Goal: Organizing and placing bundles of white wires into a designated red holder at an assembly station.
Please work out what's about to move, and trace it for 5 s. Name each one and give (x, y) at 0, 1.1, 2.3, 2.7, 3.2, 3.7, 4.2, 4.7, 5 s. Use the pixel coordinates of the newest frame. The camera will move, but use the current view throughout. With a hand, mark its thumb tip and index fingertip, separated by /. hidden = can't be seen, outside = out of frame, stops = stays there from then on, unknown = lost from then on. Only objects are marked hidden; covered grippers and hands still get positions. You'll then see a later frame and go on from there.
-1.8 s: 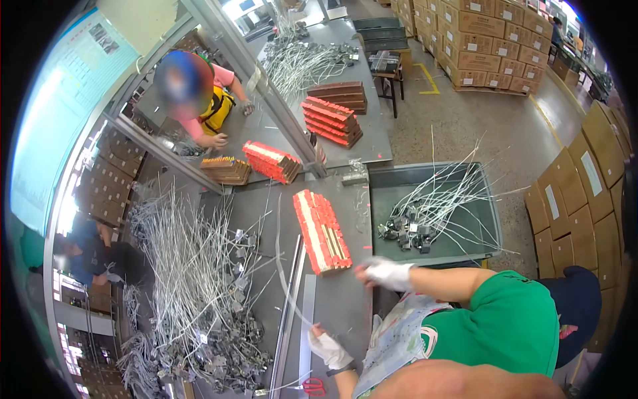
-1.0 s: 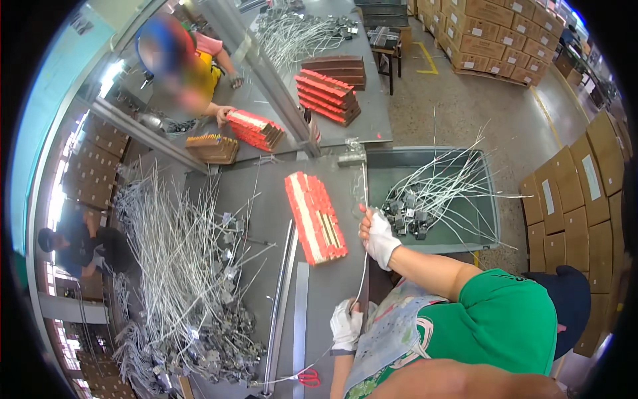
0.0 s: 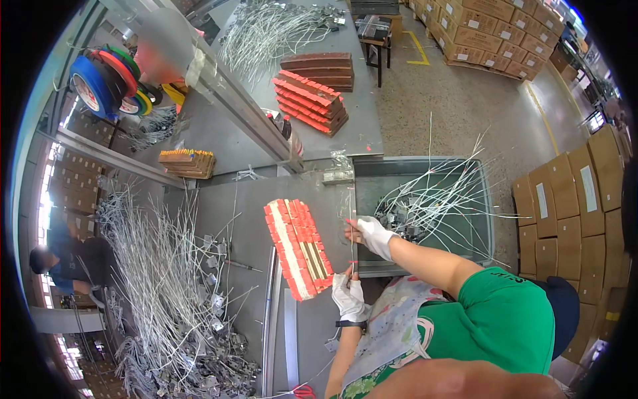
white wire with metal bracket: (353, 254) (358, 263) (338, 301) (399, 229) (406, 221) hidden hidden hidden hidden
white wire with metal bracket: (280, 396) (280, 396) (280, 396) (280, 396) (315, 375) (306, 382) (337, 305) (350, 269) (351, 279)
left hand: (356, 274)/(350, 266) (359, 271)/(356, 265) (341, 306)/(339, 297) (361, 303)/(350, 292) (284, 387)/(277, 386) (305, 376)/(303, 372) (346, 321)/(342, 310) (355, 286)/(352, 277) (362, 277)/(355, 267)
right hand: (350, 218)/(348, 221) (366, 248)/(366, 248) (348, 300)/(341, 260) (408, 221)/(409, 202) (404, 224)/(400, 224) (316, 357)/(309, 340) (334, 262)/(329, 259) (345, 226)/(343, 226) (338, 259)/(337, 256)

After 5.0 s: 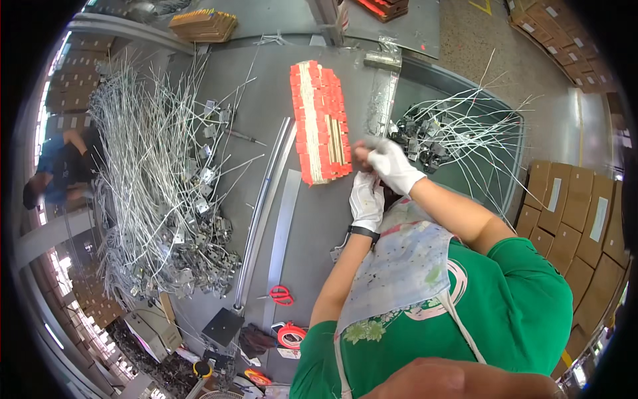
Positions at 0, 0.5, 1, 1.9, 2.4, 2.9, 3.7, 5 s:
white wire with metal bracket: (373, 176) (376, 175) (378, 173) (373, 218) (498, 122) hidden hidden hidden
left hand: (379, 179)/(374, 166) (377, 180)/(377, 173) (377, 181)/(377, 168) (381, 216)/(381, 204) (208, 213)/(189, 205) (198, 228)/(192, 219) (232, 328)/(222, 322) (353, 210)/(347, 195)
right hand: (362, 149)/(361, 146) (375, 151)/(375, 150) (382, 154)/(387, 146) (381, 189)/(406, 177) (493, 118)/(497, 116) (286, 398)/outside outside (361, 160)/(355, 159)

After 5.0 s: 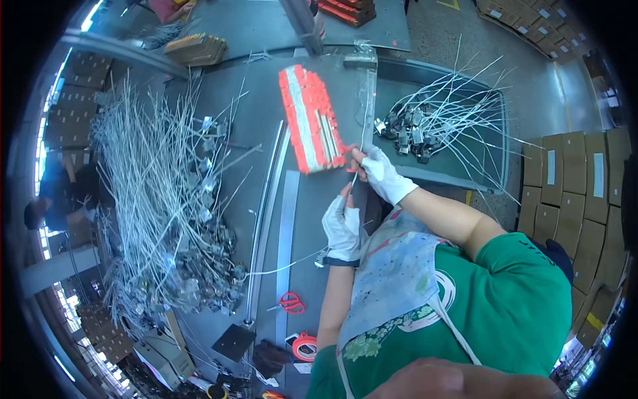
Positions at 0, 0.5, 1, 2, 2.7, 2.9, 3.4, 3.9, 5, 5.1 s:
white wire with metal bracket: (355, 178) (369, 156) (371, 160) (382, 179) (436, 110) hidden hidden hidden hidden hidden
white wire with metal bracket: (284, 267) (284, 267) (284, 267) (284, 267) (285, 247) (290, 240) (360, 195) (369, 150) (364, 167) (362, 170)
left hand: (353, 199)/(346, 186) (367, 167)/(364, 156) (371, 168)/(369, 157) (376, 201)/(377, 186) (263, 266)/(260, 262) (269, 259)/(270, 255) (361, 211)/(358, 197) (369, 166)/(365, 156) (365, 179)/(363, 160) (363, 183)/(361, 165)
right hand: (354, 149)/(348, 150) (368, 138)/(363, 143) (377, 149)/(377, 146) (385, 163)/(399, 150) (440, 105)/(433, 107) (386, 180)/(383, 166) (367, 146)/(358, 146) (373, 115)/(367, 118) (376, 156)/(378, 152) (375, 160)/(378, 157)

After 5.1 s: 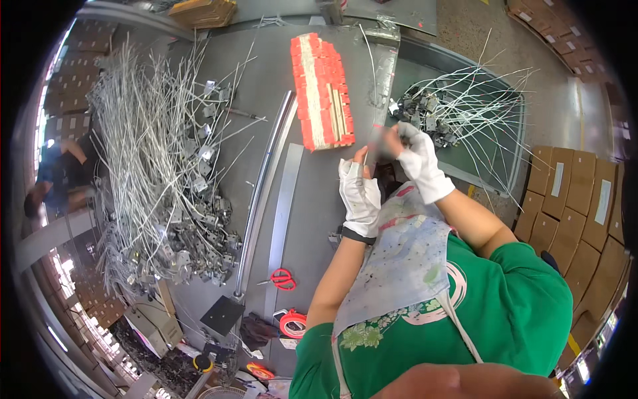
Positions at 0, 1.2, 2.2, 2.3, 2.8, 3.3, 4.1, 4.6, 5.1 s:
white wire with metal bracket: (369, 155) (497, 110) hidden hidden hidden hidden hidden hidden hidden
white wire with metal bracket: hidden hidden (333, 182) (336, 176) (385, 124) (377, 136) (375, 154) (396, 152) (463, 105)
left hand: (368, 168)/(368, 149) (226, 209)/(206, 213) (337, 231)/(326, 218) (341, 220)/(331, 206) (379, 150)/(379, 138) (376, 144)/(374, 136) (369, 164)/(367, 155) (338, 198)/(327, 179) (218, 249)/(206, 248)
right hand: (384, 146)/(387, 142) (503, 103)/(499, 108) (349, 115)/(341, 108) (356, 112)/(347, 105) (387, 72)/(379, 75) (387, 129)/(384, 131) (382, 145)/(374, 122) (440, 109)/(444, 91) (468, 98)/(467, 94)

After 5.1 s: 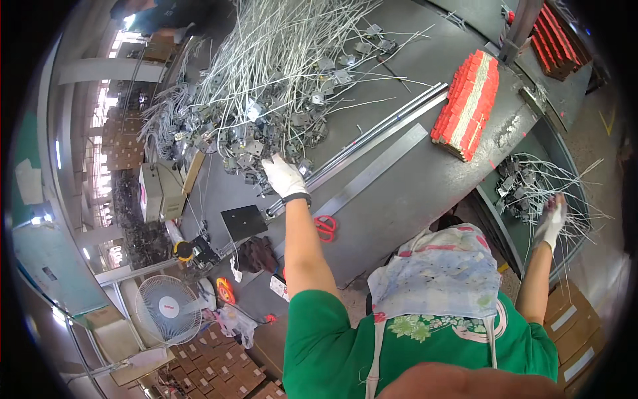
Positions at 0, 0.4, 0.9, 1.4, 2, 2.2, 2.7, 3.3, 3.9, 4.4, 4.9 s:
white wire with metal bracket: (274, 145) (315, 153) (321, 223) (429, 181) (486, 168) (476, 177) (471, 181) (479, 173) (480, 167) (452, 183) (507, 178)
left hand: (287, 162)/(277, 153) (325, 190)/(320, 180) (340, 293)/(333, 285) (414, 206)/(411, 183) (470, 181)/(471, 173) (471, 184)/(471, 176) (470, 185)/(468, 184) (469, 182)/(470, 175) (466, 183)/(469, 173) (434, 198)/(439, 187) (446, 184)/(447, 170)
right hand: (559, 195)/(558, 192) (427, 197)/(425, 190) (325, 176)/(322, 170) (469, 139)/(461, 131) (511, 144)/(517, 137) (485, 139)/(481, 140) (464, 154)/(463, 160) (494, 170)/(496, 171) (495, 163)/(508, 159) (465, 181)/(497, 169) (535, 166)/(537, 160)

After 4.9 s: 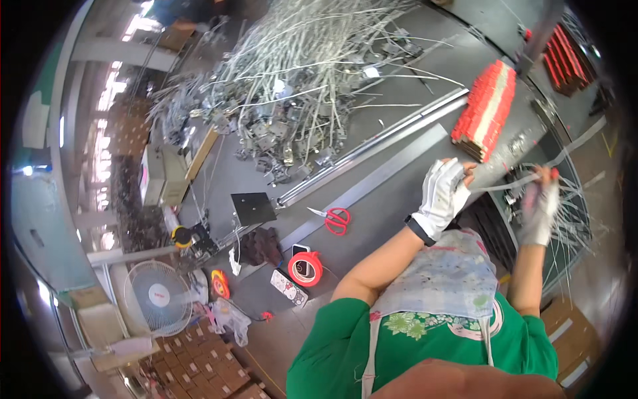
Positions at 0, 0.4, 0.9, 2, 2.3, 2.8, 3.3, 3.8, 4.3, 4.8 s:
white wire with metal bracket: (518, 182) (569, 218) hidden hidden hidden hidden hidden hidden hidden hidden
white wire with metal bracket: hidden (333, 109) (369, 170) (505, 170) (499, 176) (494, 178) (502, 176) (484, 194) (578, 229) hidden
left hand: (466, 180)/(468, 167) (356, 139)/(339, 122) (388, 244)/(384, 220) (495, 179)/(500, 171) (493, 180)/(494, 174) (495, 181)/(495, 176) (496, 181)/(496, 174) (474, 196)/(477, 190) (358, 143)/(342, 133) (350, 166)/(350, 157)
right hand: (545, 170)/(545, 166) (578, 215)/(572, 214) (387, 184)/(386, 174) (520, 138)/(514, 135) (514, 169)/(511, 167) (502, 173)/(504, 174) (506, 175)/(516, 172) (490, 191)/(508, 191) (583, 229)/(579, 229) (472, 178)/(470, 174)

